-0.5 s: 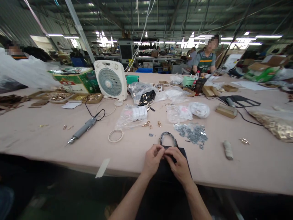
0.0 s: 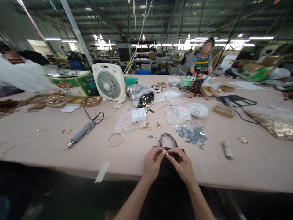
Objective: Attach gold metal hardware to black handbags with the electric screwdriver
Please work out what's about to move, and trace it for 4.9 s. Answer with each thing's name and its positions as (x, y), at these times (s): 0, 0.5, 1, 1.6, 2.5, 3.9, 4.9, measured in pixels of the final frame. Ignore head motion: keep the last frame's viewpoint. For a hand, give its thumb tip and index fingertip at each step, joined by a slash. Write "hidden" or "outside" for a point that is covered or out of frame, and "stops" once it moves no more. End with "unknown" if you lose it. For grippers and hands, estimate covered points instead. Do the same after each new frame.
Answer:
gold twist-lock clasp: (165, 152) (167, 153) (167, 153) (170, 157) (181, 150) (175, 151) (174, 150)
left hand: (163, 153)/(164, 150) (167, 155)/(166, 151) (167, 154)/(166, 151) (170, 159)/(171, 155) (156, 154)/(153, 145) (162, 147)/(168, 152) (161, 145)/(166, 150)
right hand: (168, 156)/(169, 153) (171, 156)/(170, 157) (171, 154)/(169, 153) (173, 153)/(172, 158) (180, 152)/(180, 148) (176, 153)/(174, 150) (176, 152)/(172, 148)

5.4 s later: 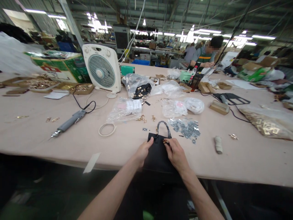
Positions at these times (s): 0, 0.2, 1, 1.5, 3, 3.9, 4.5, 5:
black handbag: (157, 155) (157, 155) (154, 156) (156, 165) (155, 157) (163, 159) (164, 158) (153, 157)
gold twist-lock clasp: (165, 142) (165, 142) (161, 143) (159, 147) (157, 143) (156, 145) stops
left hand: (154, 138)/(160, 142) (154, 138)/(160, 142) (155, 140)/(160, 144) (152, 144)/(149, 148) (145, 134)/(146, 134) (142, 137)/(146, 136) (144, 138)/(148, 137) (141, 140)/(145, 134)
right hand: (167, 144)/(163, 140) (165, 144)/(163, 140) (163, 146)/(160, 143) (164, 148)/(164, 143) (161, 121)/(163, 119) (147, 148)/(148, 143) (146, 146)/(146, 142) (158, 130)/(158, 125)

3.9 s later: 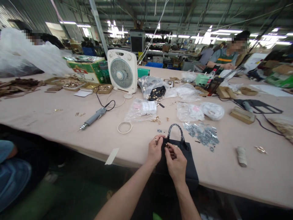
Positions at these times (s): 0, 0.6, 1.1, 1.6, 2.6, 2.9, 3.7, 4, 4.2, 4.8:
black handbag: (183, 162) (185, 161) (172, 159) (171, 156) (178, 162) (179, 164) (179, 164) (179, 164) (179, 164) (184, 163)
small gold metal fitting: (168, 119) (168, 119) (168, 119) (172, 125) (184, 143) (184, 149) (180, 150) (180, 149) (180, 149) (199, 153)
left hand: (162, 138)/(165, 137) (164, 139)/(167, 138) (160, 141)/(164, 135) (160, 141)/(165, 138) (165, 141)/(169, 140) (177, 151)/(177, 152) (185, 157)/(182, 147) (183, 155)/(182, 147) (183, 155)/(182, 149) (183, 146)/(188, 143)
right hand: (167, 149)/(167, 144) (165, 147)/(164, 143) (179, 132)/(178, 128) unknown

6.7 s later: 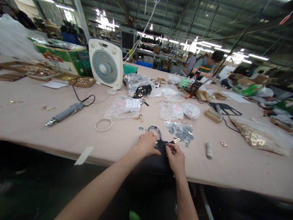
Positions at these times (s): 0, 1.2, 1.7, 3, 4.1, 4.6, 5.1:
black handbag: (157, 161) (152, 159) (150, 159) (149, 160) (154, 175) (165, 170) (155, 159)
left hand: (161, 155)/(156, 142) (161, 152)/(156, 141) (158, 148)/(156, 142) (156, 138)/(155, 135) (134, 181)/(141, 159) (153, 155)/(152, 143) (142, 152)/(135, 136)
right hand: (167, 146)/(167, 145) (164, 147)/(165, 145) (163, 148)/(164, 146) (164, 151)/(168, 143) unknown

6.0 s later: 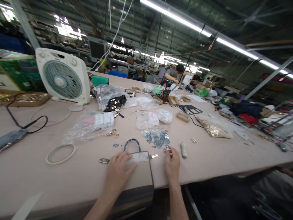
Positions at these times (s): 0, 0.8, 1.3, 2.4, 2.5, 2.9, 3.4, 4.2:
black handbag: (136, 174) (131, 179) (129, 185) (127, 185) (128, 182) (132, 178) (133, 177) (133, 180)
silver backing plate: (166, 149) (142, 153) (123, 164) (120, 165) (123, 164) (129, 160) (130, 160) hidden
silver backing plate: hidden hidden hidden hidden hidden (164, 147) (165, 141) (164, 145)
left hand: (133, 163)/(131, 158) (132, 168)/(127, 159) (131, 167)/(125, 160) (128, 166)/(124, 159) (130, 167)/(125, 159) (132, 163)/(128, 157) (132, 164)/(129, 157) (145, 168)/(142, 159)
right hand: (166, 151)/(166, 146) (145, 155)/(146, 150) (127, 160)/(125, 160) (127, 160)/(128, 155) (136, 155)/(137, 151) (169, 147)/(168, 146) (165, 145)/(164, 142) (164, 145)/(166, 144)

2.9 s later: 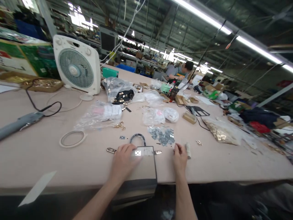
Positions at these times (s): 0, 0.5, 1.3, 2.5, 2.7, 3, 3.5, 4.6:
black handbag: (139, 169) (140, 169) (140, 172) (138, 174) stops
silver backing plate: (170, 145) (172, 139) (170, 143) (155, 151) (154, 151) (153, 152) (147, 156) (146, 156)
left hand: (139, 156)/(136, 149) (139, 156)/(137, 149) (151, 162)/(149, 153) (150, 159)/(147, 158) (150, 158)/(146, 158) (151, 162)/(148, 154) (150, 161)/(147, 154) (149, 160)/(147, 154)
right hand: (176, 146)/(175, 144) (172, 143)/(171, 140) (171, 143)/(172, 142) (158, 151)/(158, 148) (155, 153)/(155, 150) (154, 153)/(154, 151) (149, 154)/(148, 154) (148, 155)/(148, 153)

